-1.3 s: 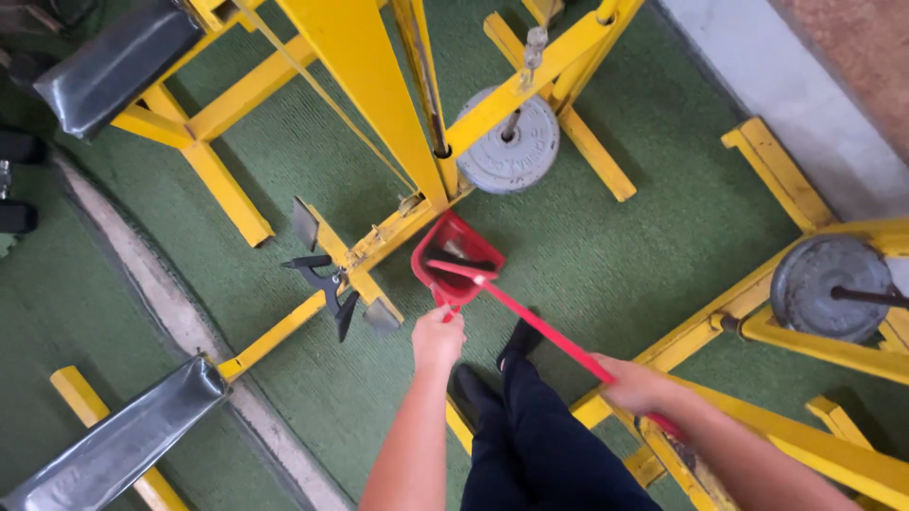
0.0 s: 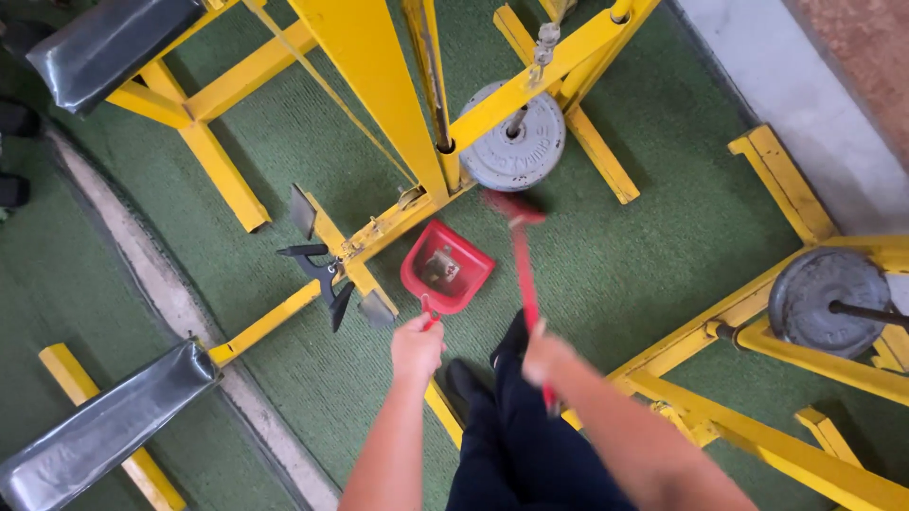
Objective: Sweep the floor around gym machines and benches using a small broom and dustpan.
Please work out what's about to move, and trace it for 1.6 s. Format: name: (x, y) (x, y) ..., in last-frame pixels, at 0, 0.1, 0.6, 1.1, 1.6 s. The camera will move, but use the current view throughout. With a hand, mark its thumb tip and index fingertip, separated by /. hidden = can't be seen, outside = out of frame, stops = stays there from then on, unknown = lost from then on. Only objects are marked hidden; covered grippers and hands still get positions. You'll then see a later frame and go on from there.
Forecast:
small red broom: (527, 288) (504, 329) (614, 234) (556, 321) (518, 302)
right hand: (541, 358)/(551, 317) (540, 389)/(539, 349) (624, 300)/(628, 273) (621, 389)/(609, 348) (547, 356)/(552, 321)

